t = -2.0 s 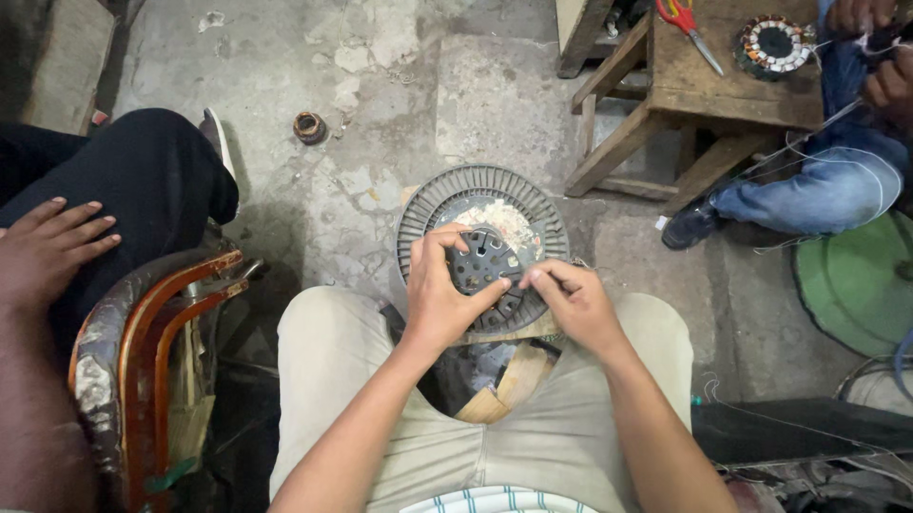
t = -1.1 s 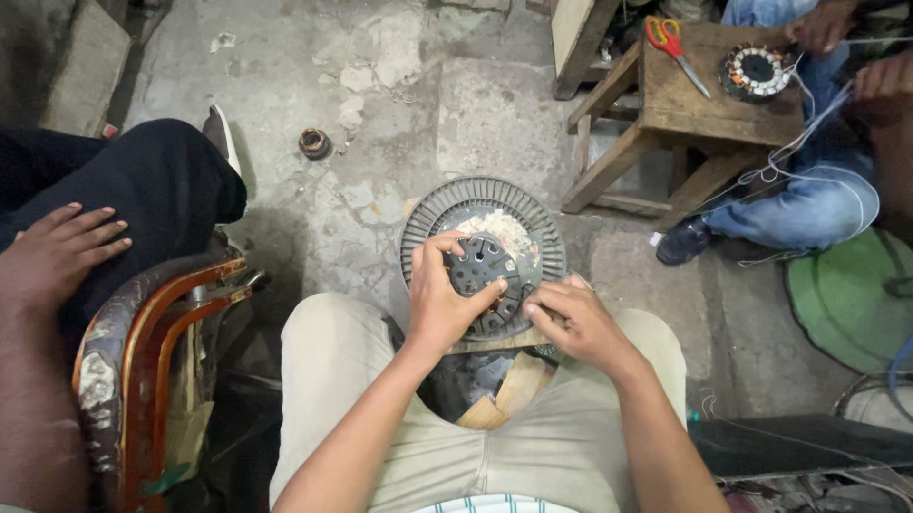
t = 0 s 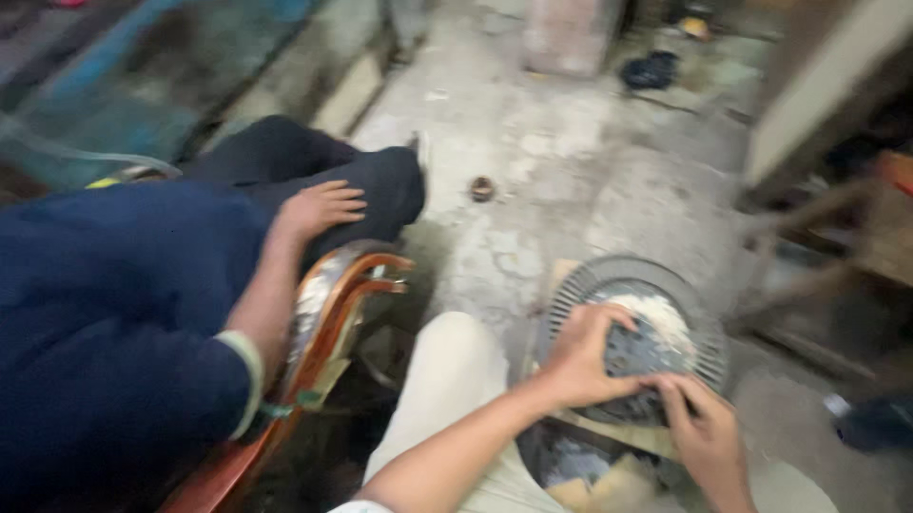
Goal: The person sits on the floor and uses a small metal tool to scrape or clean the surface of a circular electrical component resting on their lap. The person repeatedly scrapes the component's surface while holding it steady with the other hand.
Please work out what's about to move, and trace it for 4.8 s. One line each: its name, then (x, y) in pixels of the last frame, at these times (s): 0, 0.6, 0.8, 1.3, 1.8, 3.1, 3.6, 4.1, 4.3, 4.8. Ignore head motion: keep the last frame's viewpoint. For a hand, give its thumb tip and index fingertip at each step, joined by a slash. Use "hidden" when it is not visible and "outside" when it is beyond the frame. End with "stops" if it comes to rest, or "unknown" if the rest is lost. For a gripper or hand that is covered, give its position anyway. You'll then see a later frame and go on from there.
right hand: (662, 383)/(651, 380) (673, 382)/(653, 381) (675, 381)/(653, 379) (669, 382)/(647, 375) (679, 391)/(653, 373) (678, 392)/(655, 373) (680, 395)/(654, 374) (675, 392)/(654, 373) (668, 397)/(650, 373) (664, 399)/(648, 378)

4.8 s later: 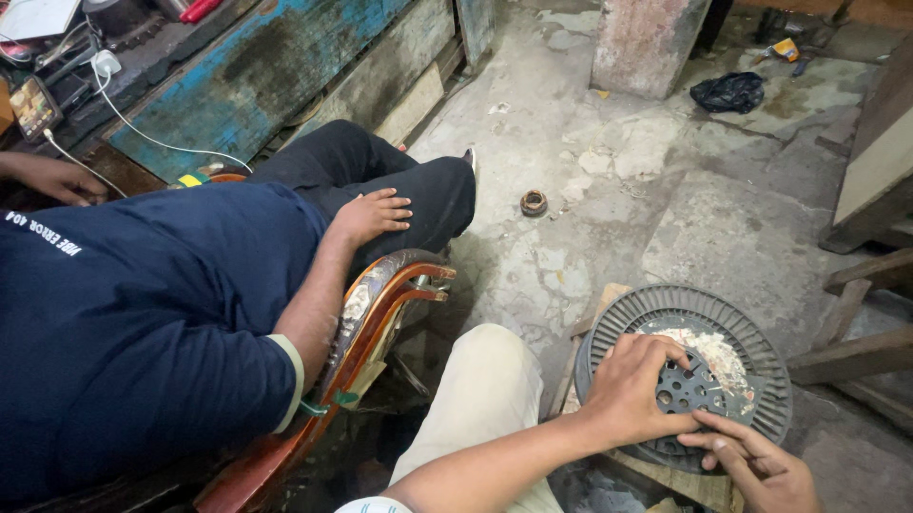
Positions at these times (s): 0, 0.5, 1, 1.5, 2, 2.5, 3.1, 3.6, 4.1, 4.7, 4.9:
right hand: (718, 442)/(700, 417) (717, 440)/(699, 418) (711, 442)/(692, 420) (727, 440)/(704, 424) (729, 438)/(705, 422) (739, 429)/(717, 419) (747, 424)/(733, 425) (745, 429)/(740, 416) (736, 425)/(734, 412) stops

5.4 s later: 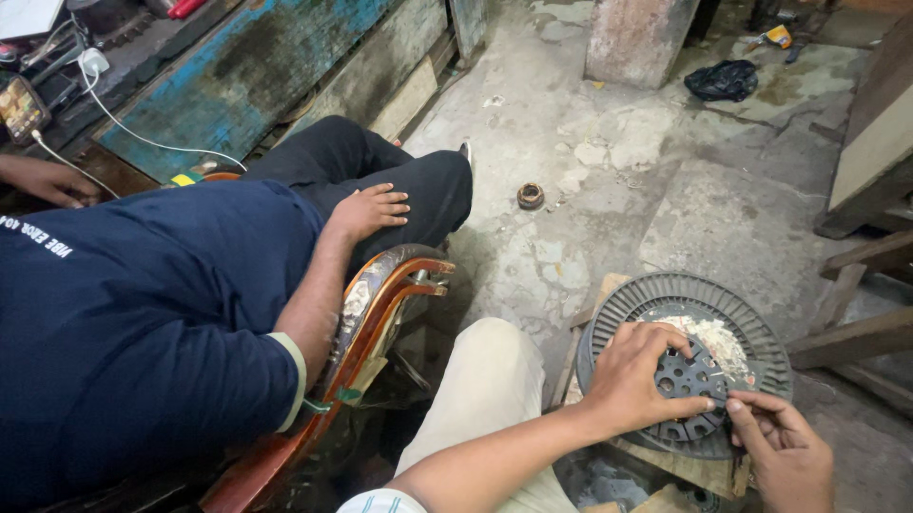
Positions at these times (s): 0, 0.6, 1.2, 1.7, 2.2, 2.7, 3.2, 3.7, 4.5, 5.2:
round dark slotted stator core: (683, 389) (678, 367) (677, 365) (682, 368) (678, 386) (683, 387) (684, 386) (684, 389) (675, 361) (675, 363)
small thin metal scraper: (722, 399) (710, 384) (707, 387) (712, 390) (714, 403) (716, 414) (716, 418) (713, 424) (705, 403) (708, 391)
left hand: (708, 410)/(678, 360) (704, 391)/(678, 341) (701, 391)/(675, 341) (705, 392)/(677, 341) (704, 401)/(676, 352) (711, 402)/(678, 355) (711, 403)/(679, 354) (711, 406)/(679, 356) (698, 380)/(670, 335) (698, 388)/(670, 335)
right hand: (735, 409)/(734, 396) (725, 397)/(726, 390) (721, 400)/(721, 391) (722, 408)/(725, 394) (715, 430)/(718, 415) (718, 436)/(718, 417) (721, 439)/(724, 424) (717, 439)/(727, 428) (711, 414)/(710, 411) (721, 394)/(702, 385)

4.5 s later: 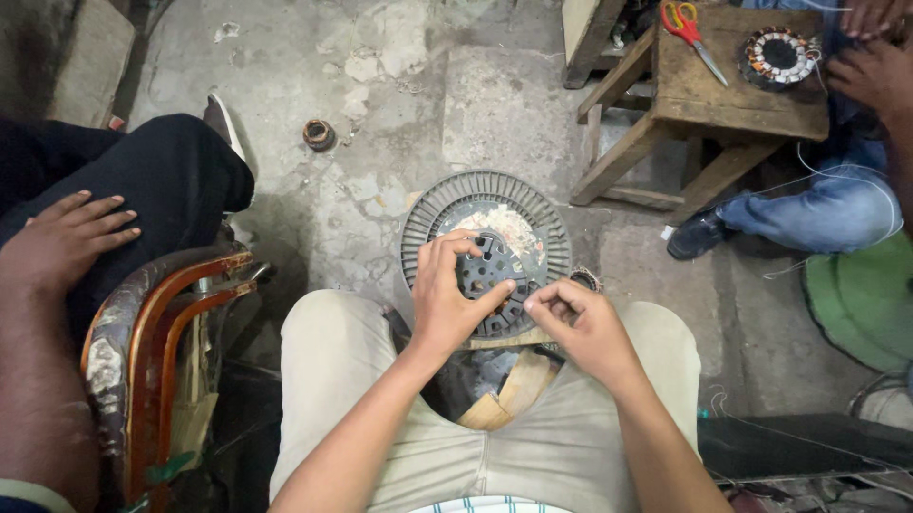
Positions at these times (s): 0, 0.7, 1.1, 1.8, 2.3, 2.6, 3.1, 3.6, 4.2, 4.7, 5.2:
small thin metal scraper: (522, 301) (523, 287) (524, 280) (522, 280) (547, 312) (558, 314) (538, 297) (519, 282) (526, 286) (534, 294) (538, 302)
right hand: (529, 308)/(528, 306) (532, 286)/(518, 283) (537, 283)/(538, 282) (530, 287)/(530, 279) (521, 320)/(527, 314) (532, 318)/(529, 310) (524, 286)/(508, 287) (537, 280)/(520, 282) (532, 298)/(538, 295) (531, 303)/(543, 301) (530, 304)/(544, 308)

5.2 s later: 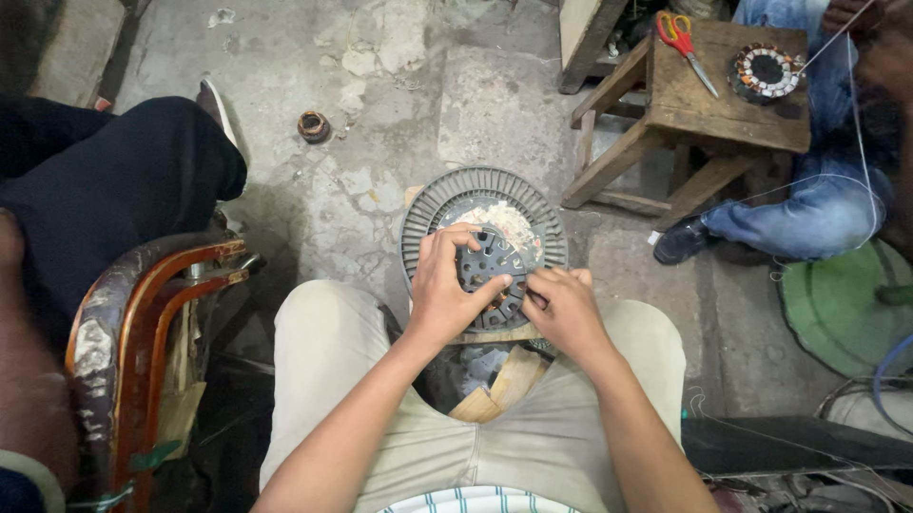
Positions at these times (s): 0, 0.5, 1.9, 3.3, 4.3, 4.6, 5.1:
small thin metal scraper: (532, 296) (535, 305) hidden hidden (523, 275) (528, 286) (556, 307)
right hand: (524, 298)/(538, 302) (521, 309)/(535, 310) (531, 269)/(523, 282) (518, 288)/(505, 289) (529, 283)/(529, 278) (526, 294)/(532, 289) (535, 305)/(532, 313)

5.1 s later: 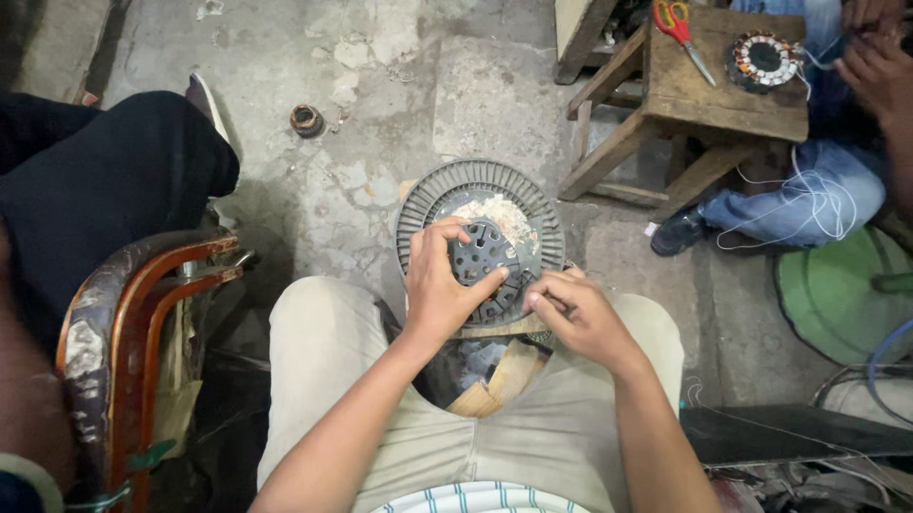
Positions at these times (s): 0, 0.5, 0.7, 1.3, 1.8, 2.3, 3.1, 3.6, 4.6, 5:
small thin metal scraper: (553, 301) (529, 287) (520, 281) (525, 278) (536, 311) (545, 308) hidden hidden (537, 260) (538, 286)
right hand: (533, 299)/(530, 306) (510, 288)/(499, 289) (533, 271)/(525, 283) (523, 284)/(530, 283) (517, 312)/(526, 311) (523, 307)/(528, 312) (515, 280)/(501, 282) (528, 271)/(518, 287) (559, 264)/(549, 263) (551, 291)/(548, 290)

